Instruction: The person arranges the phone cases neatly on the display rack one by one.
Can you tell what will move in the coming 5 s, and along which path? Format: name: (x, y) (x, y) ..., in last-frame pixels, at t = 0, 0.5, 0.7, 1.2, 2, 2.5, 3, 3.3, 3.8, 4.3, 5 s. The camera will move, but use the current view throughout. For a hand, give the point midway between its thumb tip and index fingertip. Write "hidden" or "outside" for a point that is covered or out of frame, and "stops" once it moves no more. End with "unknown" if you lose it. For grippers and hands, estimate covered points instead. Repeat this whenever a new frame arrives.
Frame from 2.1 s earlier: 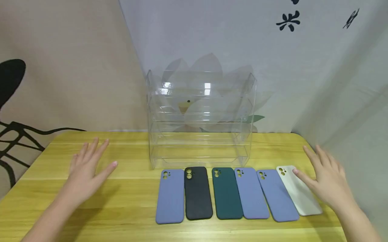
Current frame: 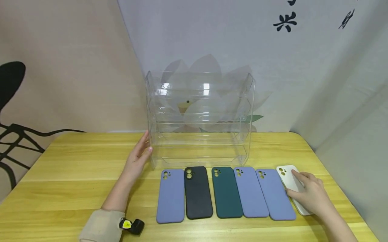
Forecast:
white phone case: (297, 190) (299, 182) (299, 178) (282, 166) (244, 135) (223, 112) (203, 90) (193, 82) (184, 83) (183, 88) (182, 95)
right hand: (285, 179) (291, 171) (290, 168) (275, 158) (238, 128) (216, 106) (196, 84) (186, 75) (176, 75) (174, 81) (175, 89)

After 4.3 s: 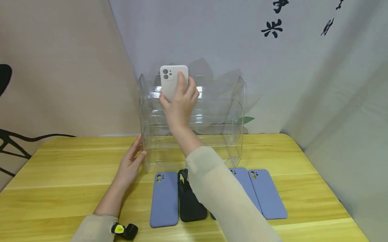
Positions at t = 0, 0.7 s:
right hand: (167, 84) (168, 92)

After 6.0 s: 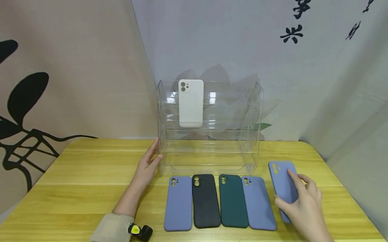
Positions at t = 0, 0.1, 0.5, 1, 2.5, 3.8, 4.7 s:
lavender phone case: (287, 192) (285, 187) (275, 162) (259, 129) (231, 93) (226, 104) (226, 104)
right hand: (279, 183) (277, 178) (267, 156) (252, 125) (223, 90) (219, 101) (240, 121)

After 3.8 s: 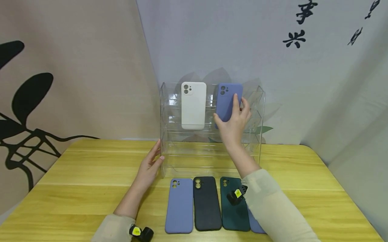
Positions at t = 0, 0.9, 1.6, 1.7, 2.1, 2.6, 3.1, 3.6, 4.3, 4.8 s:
lavender phone case: (259, 206) (259, 206) (259, 206) (259, 206) (259, 206) (259, 206) (259, 206) (260, 206) (260, 196) (251, 168)
right hand: (221, 104) (243, 124) (258, 173) (258, 177) (255, 190) (252, 195) (252, 197) (252, 197) (253, 186) (244, 162)

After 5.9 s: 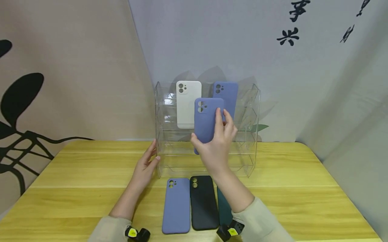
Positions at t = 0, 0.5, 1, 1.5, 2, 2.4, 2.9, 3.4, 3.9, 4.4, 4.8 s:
lavender phone case: (209, 126) (196, 121) (188, 123) (187, 129) stops
right hand: (202, 121) (190, 116) (182, 120) (180, 126) (181, 127) (184, 126) (194, 131) (210, 150) (221, 169) (224, 182) (223, 186)

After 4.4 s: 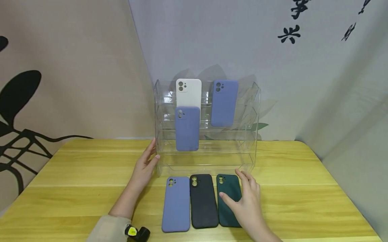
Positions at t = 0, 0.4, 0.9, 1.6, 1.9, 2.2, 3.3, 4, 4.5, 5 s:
dark green phone case: (231, 200) (231, 200) (231, 201) (231, 200) (232, 201) (233, 195) (235, 149) (234, 126) (230, 120) (227, 124)
right hand: (224, 181) (222, 185) (222, 186) (222, 187) (224, 186) (226, 180) (230, 138) (229, 117) (224, 111) (221, 115)

